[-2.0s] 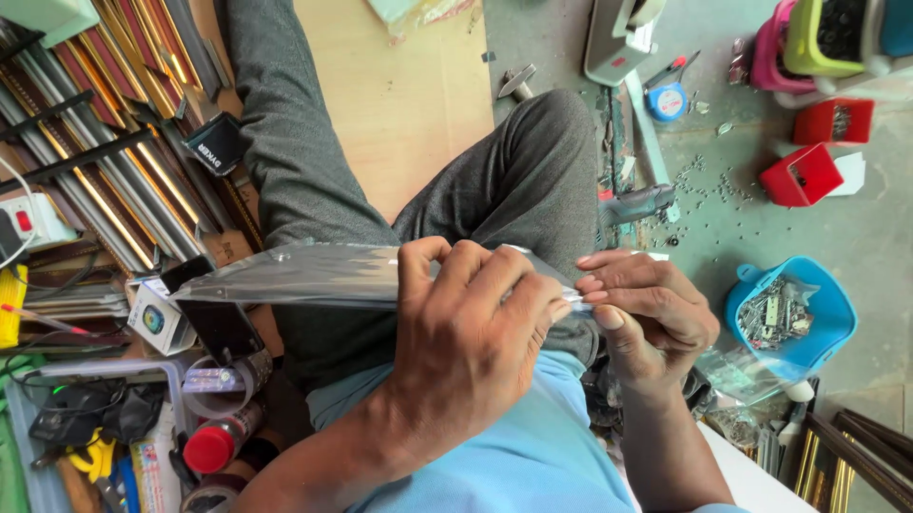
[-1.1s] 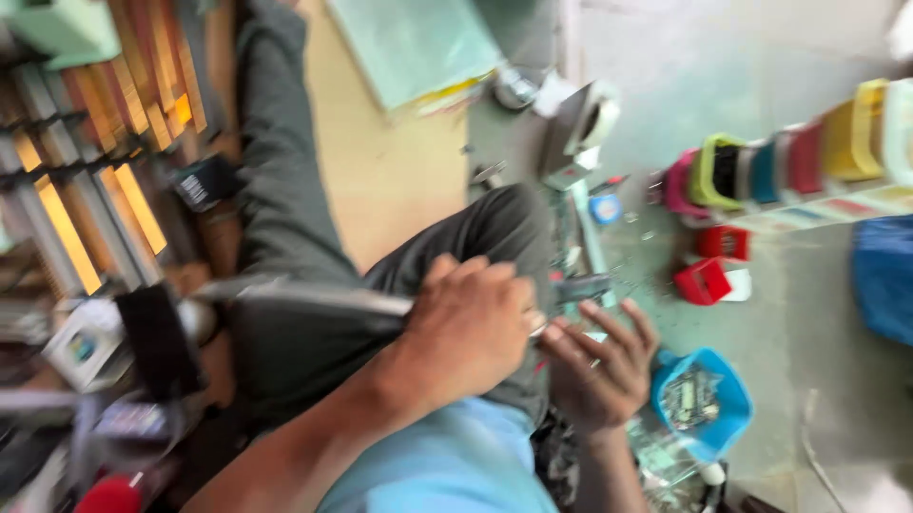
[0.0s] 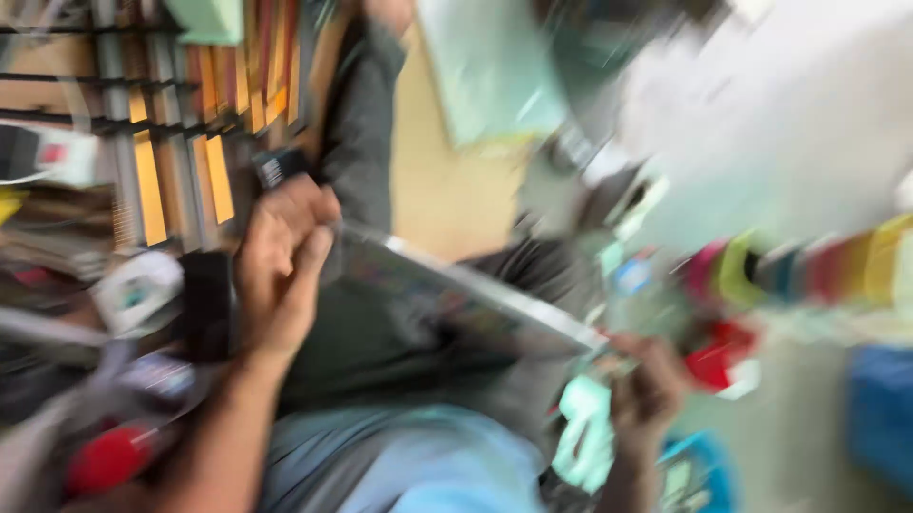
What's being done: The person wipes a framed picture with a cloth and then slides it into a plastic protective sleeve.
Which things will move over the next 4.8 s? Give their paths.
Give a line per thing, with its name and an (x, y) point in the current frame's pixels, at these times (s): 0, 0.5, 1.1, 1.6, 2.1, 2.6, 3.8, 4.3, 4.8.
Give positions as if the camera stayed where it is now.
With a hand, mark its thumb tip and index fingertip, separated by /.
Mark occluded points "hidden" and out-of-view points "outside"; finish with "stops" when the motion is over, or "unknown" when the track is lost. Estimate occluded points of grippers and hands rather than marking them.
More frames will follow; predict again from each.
framed picture in clear plastic sleeve: (464, 296) (482, 322) (506, 322) (496, 291) (502, 300) (472, 294) stops
gray tape dispenser: (621, 200) (621, 200) (621, 200) (621, 200) (621, 200) (649, 206) (650, 202) (638, 214) (638, 214)
left hand: (327, 228)/(285, 188) (354, 218)/(362, 237) (425, 186)/(415, 173) (602, 386)/(617, 364) (602, 397)/(623, 378) (551, 374)/(573, 357) (541, 396)/(552, 376) (519, 364)/(539, 364) (502, 371)/(522, 374)
right hand: (620, 359)/(626, 337) (611, 401)/(627, 378) (607, 418)/(619, 404) (597, 400)/(611, 384) (655, 252)/(659, 255) (641, 255)/(665, 264) (664, 265)/(658, 268) (644, 293)/(643, 305) (661, 296)/(658, 303)

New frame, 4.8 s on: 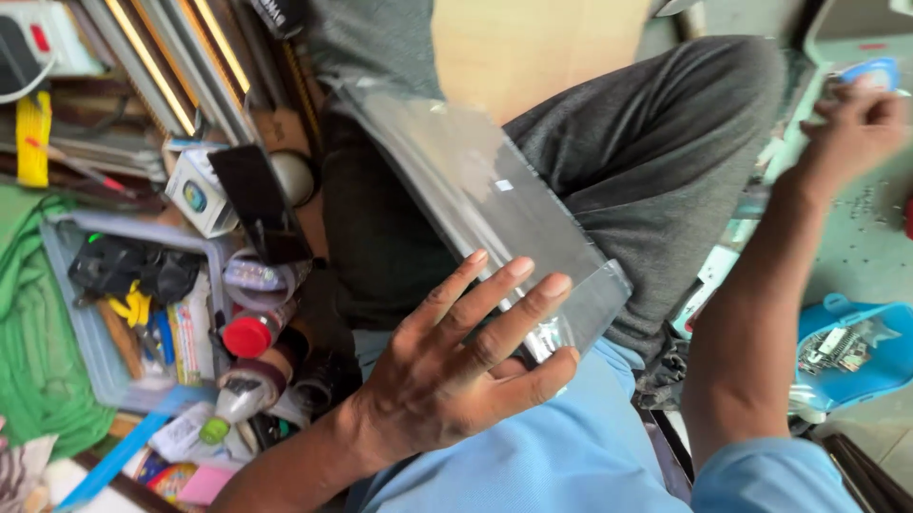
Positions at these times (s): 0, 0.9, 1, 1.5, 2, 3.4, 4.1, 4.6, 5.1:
framed picture in clear plastic sleeve: (482, 214) (473, 203) (471, 202) (486, 217) (481, 214) (496, 232) (486, 227) (492, 229) (510, 221)
left hand: (530, 338)/(558, 350) (552, 351)/(568, 354) (554, 355)/(573, 350) (545, 365)/(534, 317) (570, 340)/(552, 320) (379, 54)/(384, 72) (373, 48)/(383, 68) (381, 40)/(391, 60) (395, 39)/(401, 61)
right hand: (858, 82)/(846, 95) (543, 325)/(539, 328) (541, 324)/(543, 328) (539, 328)/(589, 328) (580, 316)/(615, 299) (630, 297)/(657, 278) (790, 0)/(793, 2) (766, 49)/(792, 40) (790, 116)/(795, 120)

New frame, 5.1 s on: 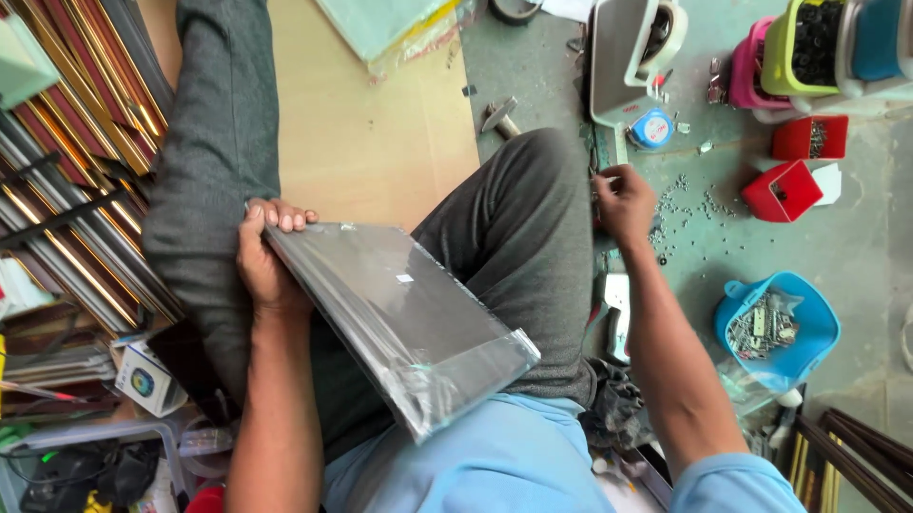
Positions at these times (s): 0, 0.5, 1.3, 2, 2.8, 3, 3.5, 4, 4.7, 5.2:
framed picture in clear plastic sleeve: (399, 316) (469, 318) (455, 312) (438, 311) (429, 316) (438, 318) (450, 315) (440, 319) (456, 321) (459, 321)
gray tape dispenser: (635, 57) (635, 57) (593, 53) (574, 48) (559, 57) stops
left hand: (262, 208)/(271, 221) (340, 206)/(348, 220) (332, 211)/(345, 228) (319, 207)/(338, 226) (314, 207)/(339, 228) (320, 208)/(344, 229) (329, 208)/(357, 230) (342, 203)/(366, 215) (338, 211)/(370, 220) (347, 209)/(381, 224)
right hand: (602, 175)/(608, 176) (659, 70)/(693, 53) (591, 96)/(614, 86) (589, 71)/(600, 75) (608, 107)/(610, 106) (610, 110)/(614, 123) (378, 192)/(369, 157) (349, 246)/(360, 229) (390, 250)/(403, 255) (382, 248)/(419, 256)

